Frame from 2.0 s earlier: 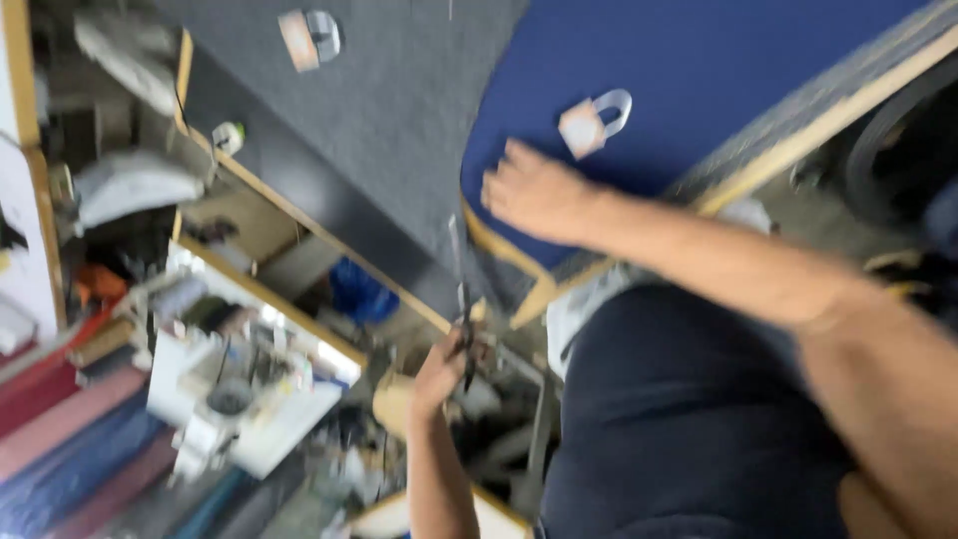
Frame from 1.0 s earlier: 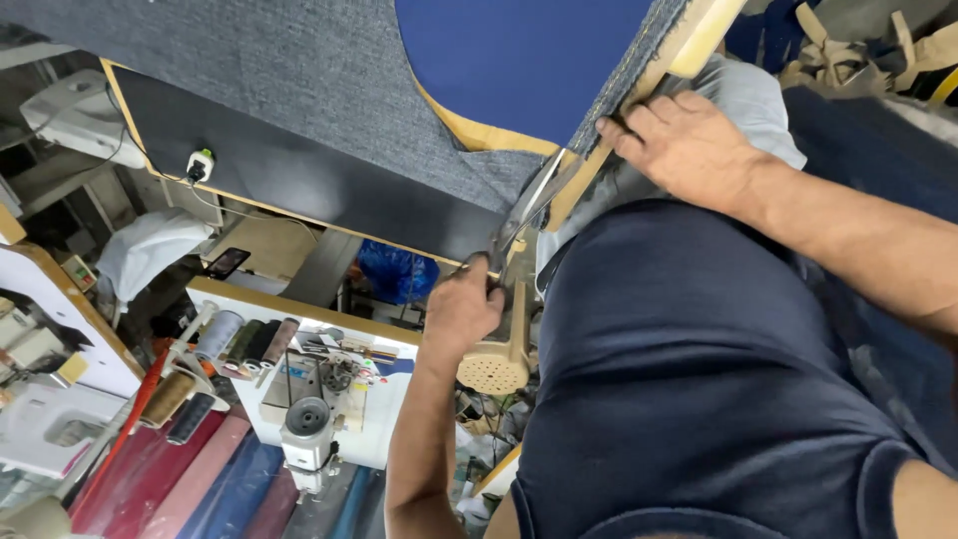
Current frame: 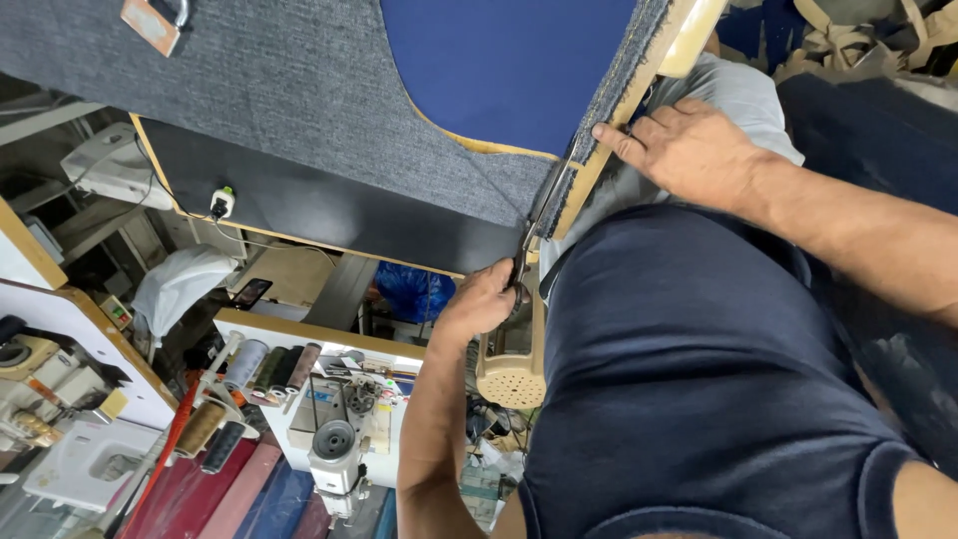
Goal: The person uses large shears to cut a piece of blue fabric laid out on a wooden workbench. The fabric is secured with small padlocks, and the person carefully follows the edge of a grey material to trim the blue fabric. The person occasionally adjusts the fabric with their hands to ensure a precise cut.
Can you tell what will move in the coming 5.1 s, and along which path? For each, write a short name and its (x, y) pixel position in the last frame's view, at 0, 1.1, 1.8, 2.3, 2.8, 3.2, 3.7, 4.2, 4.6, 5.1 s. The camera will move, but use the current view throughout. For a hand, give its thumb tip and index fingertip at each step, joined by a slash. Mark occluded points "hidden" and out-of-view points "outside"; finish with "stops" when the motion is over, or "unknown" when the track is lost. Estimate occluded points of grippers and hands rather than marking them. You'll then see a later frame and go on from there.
large metal shears: (531, 228) (556, 197) (572, 171) (581, 154) (585, 141) (596, 113) (608, 84) (626, 48) (632, 26) outside
frayed strip of grey denim: (617, 82) (639, 41) (649, 19) outside outside outside outside outside outside outside
left hand: (514, 288)/(519, 287) (539, 262)/(540, 258) (569, 239)/(562, 236) (588, 222)/(582, 214) (591, 208)/(587, 194) (607, 190)/(598, 179) (621, 164)/(609, 156) (638, 129)/(630, 122) (638, 101)/(632, 99) (647, 70)/(642, 70)
right hand: (661, 147)/(599, 129) (643, 153)/(601, 138) (641, 154)/(602, 142) (641, 151)/(599, 142) (653, 140)/(612, 131) (679, 70)/(657, 36) (685, 62)/(662, 43) (690, 53)/(660, 41) (689, 48)/(667, 40) (682, 59)/(655, 37)

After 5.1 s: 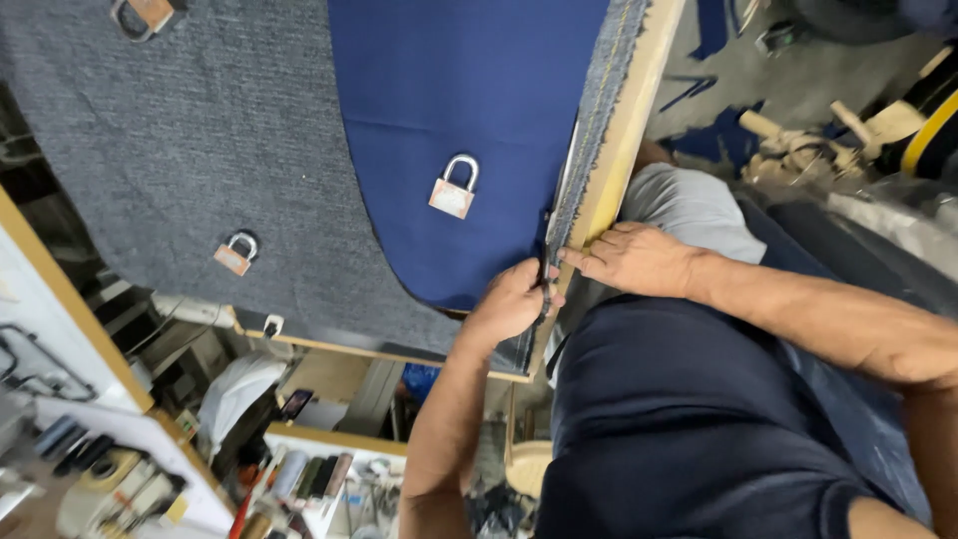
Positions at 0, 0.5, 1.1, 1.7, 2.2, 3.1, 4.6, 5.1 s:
large metal shears: (549, 228) (552, 220) (556, 191) (559, 162) (566, 126) (579, 74) outside outside
frayed strip of grey denim: (590, 142) (588, 135) (593, 73) (601, 31) outside outside outside outside
left hand: (555, 285)/(558, 277) (556, 277)/(555, 270) (561, 255)/(566, 245) (568, 229)/(571, 223) (574, 198)/(571, 196) (585, 146)/(588, 144) (626, 35)/(624, 48) outside/(625, 25)
right hand: (587, 264)/(565, 252) (608, 181)/(587, 142) (613, 171)/(587, 143) (617, 167)/(588, 137) (623, 163)/(593, 134) (639, 72)/(612, 8) (660, 57)/(631, 6) (684, 24)/outside

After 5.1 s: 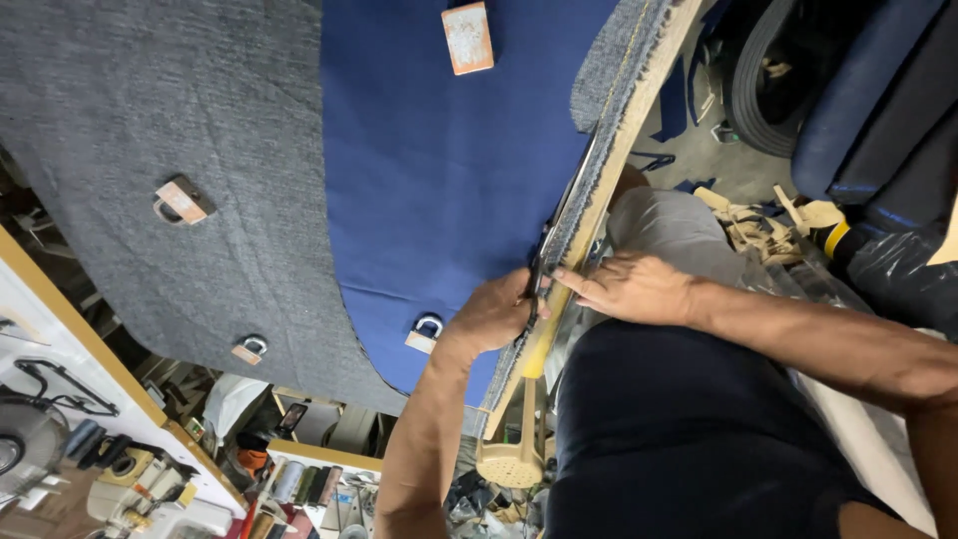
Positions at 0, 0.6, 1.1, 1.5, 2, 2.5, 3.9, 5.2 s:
large metal shears: (548, 237) (540, 268) (639, 226) (719, 169) (748, 109) (747, 103) (761, 106) (675, 210)
frayed strip of grey denim: (570, 222) (543, 268) (543, 268) (543, 272) (567, 261) (560, 264) (560, 266) (534, 280)
left hand: (548, 303)/(542, 294) (549, 335)/(536, 327) (703, 303)/(669, 299) (821, 208)/(799, 223) (889, 109)/(889, 122) (890, 101)/(891, 108) (894, 117)/(891, 82) (775, 269)/(772, 285)
right hand: (581, 298)/(560, 271) (700, 189)/(703, 158) (618, 68)/(578, 59) (627, 75)/(584, 71) (633, 66)/(587, 68) (632, 68)/(586, 70) (683, 103)/(621, 110) (620, 118)/(578, 108)

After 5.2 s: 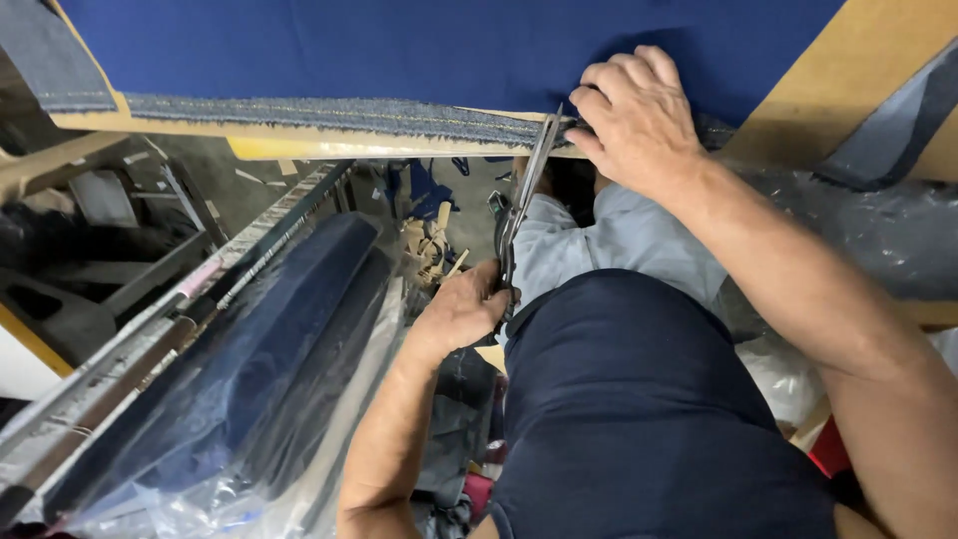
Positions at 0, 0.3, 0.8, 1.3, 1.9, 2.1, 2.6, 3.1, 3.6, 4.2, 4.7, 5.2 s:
large metal shears: (519, 213) (517, 217) (486, 215) (496, 206) (521, 209) (521, 207) (529, 201) (520, 192) (504, 186) (499, 167) (498, 156) (486, 138)
frayed strip of grey denim: (434, 121) (427, 118) (426, 119) (429, 120) (433, 119) (441, 119) (465, 122) (476, 119) (484, 115) (496, 115) (500, 121) (517, 122)
left hand: (510, 294)/(495, 298) (501, 295)/(516, 296) (470, 286)/(457, 283) (480, 280)/(467, 279) (508, 283)/(495, 282) (507, 277)/(496, 278) (512, 275)/(501, 275) (490, 268)/(481, 265) (461, 252)/(456, 246) (450, 231)/(442, 224) (446, 218)/(437, 212) (428, 181)/(422, 178)
right hand: (571, 135)/(577, 95) (571, 110)/(577, 98) (574, 99)/(580, 102) (567, 114)/(580, 103) (570, 100)/(584, 97) (597, 101)/(602, 97) (614, 134)/(609, 110) (588, 158)/(598, 115) (583, 154)/(601, 111) (602, 141)/(603, 113) (604, 151)/(601, 114) (603, 154)/(601, 109)

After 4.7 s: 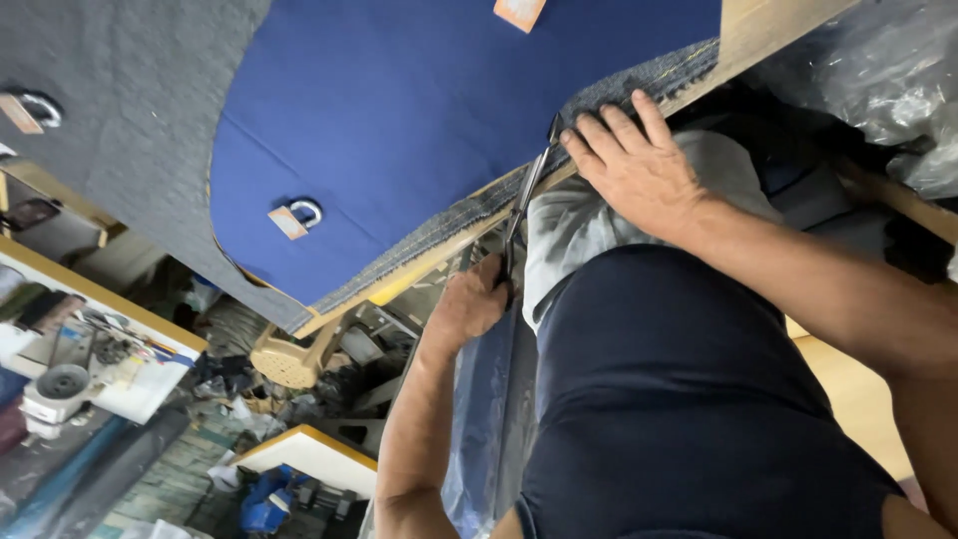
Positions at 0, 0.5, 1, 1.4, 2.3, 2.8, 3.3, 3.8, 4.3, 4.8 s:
large metal shears: (519, 213) (501, 206) (474, 196) (477, 180) (482, 160) (492, 148) (502, 139) (521, 128) (511, 141) (535, 128)
frayed strip of grey denim: (491, 199) (504, 191) (511, 180) (511, 183) (541, 176) (545, 179) (549, 179) (566, 175) (560, 179) (558, 177)
left hand: (506, 286)/(498, 283) (476, 268)/(471, 268) (448, 243)/(448, 249) (450, 237)/(444, 237) (447, 207)/(459, 212) (448, 186)/(468, 198) (462, 179)/(478, 186) (474, 171)/(486, 177) (479, 188)/(483, 183) (501, 170)/(508, 171)
right hand: (595, 157)/(568, 134) (596, 160)/(566, 130) (603, 170)/(563, 132) (610, 174)/(561, 133) (600, 119)/(654, 48) (602, 122)/(656, 52) (606, 122)/(661, 52) (688, 102)/(687, 33) (681, 80)/(686, 28) (682, 94)/(679, 34)

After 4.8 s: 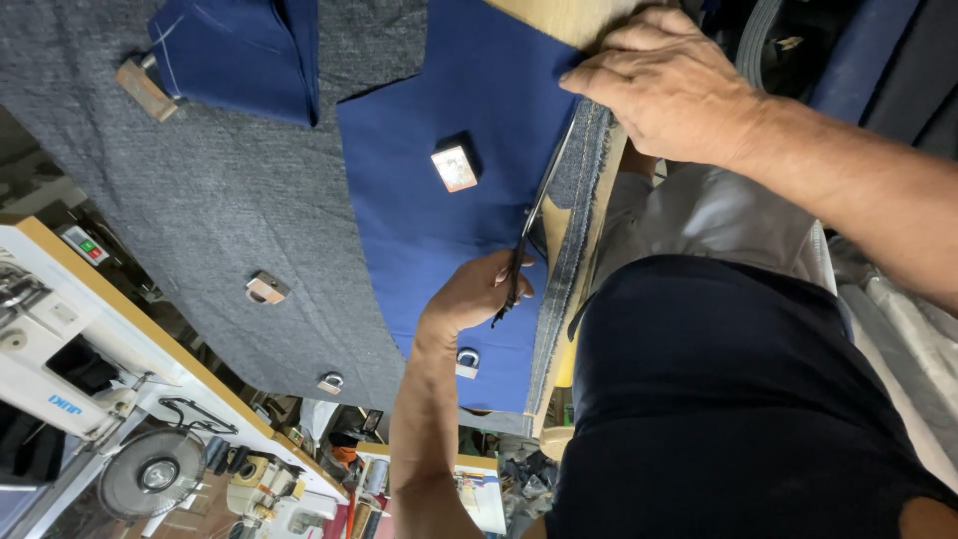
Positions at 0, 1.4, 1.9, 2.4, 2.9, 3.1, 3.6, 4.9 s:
large metal shears: (528, 228) (542, 191) (605, 234) (520, 325) (583, 375) (573, 402) (514, 462) (415, 424)
frayed strip of grey denim: (572, 247) (576, 235) (594, 200) hidden hidden hidden hidden hidden
left hand: (522, 281)/(538, 266) (529, 256)/(542, 240) (563, 303)/(569, 293) (581, 352)/(575, 324) (662, 362)/(659, 343) (652, 369)/(641, 349) (573, 420)/(574, 415) (455, 421)/(449, 419)
right hand: (619, 102)/(568, 80) (597, 151)/(645, 82) (635, 171)/(637, 161) (557, 209)/(519, 178) (607, 147)/(564, 86) (606, 159)/(559, 123) (580, 287)/(540, 246) (452, 194)/(406, 174)

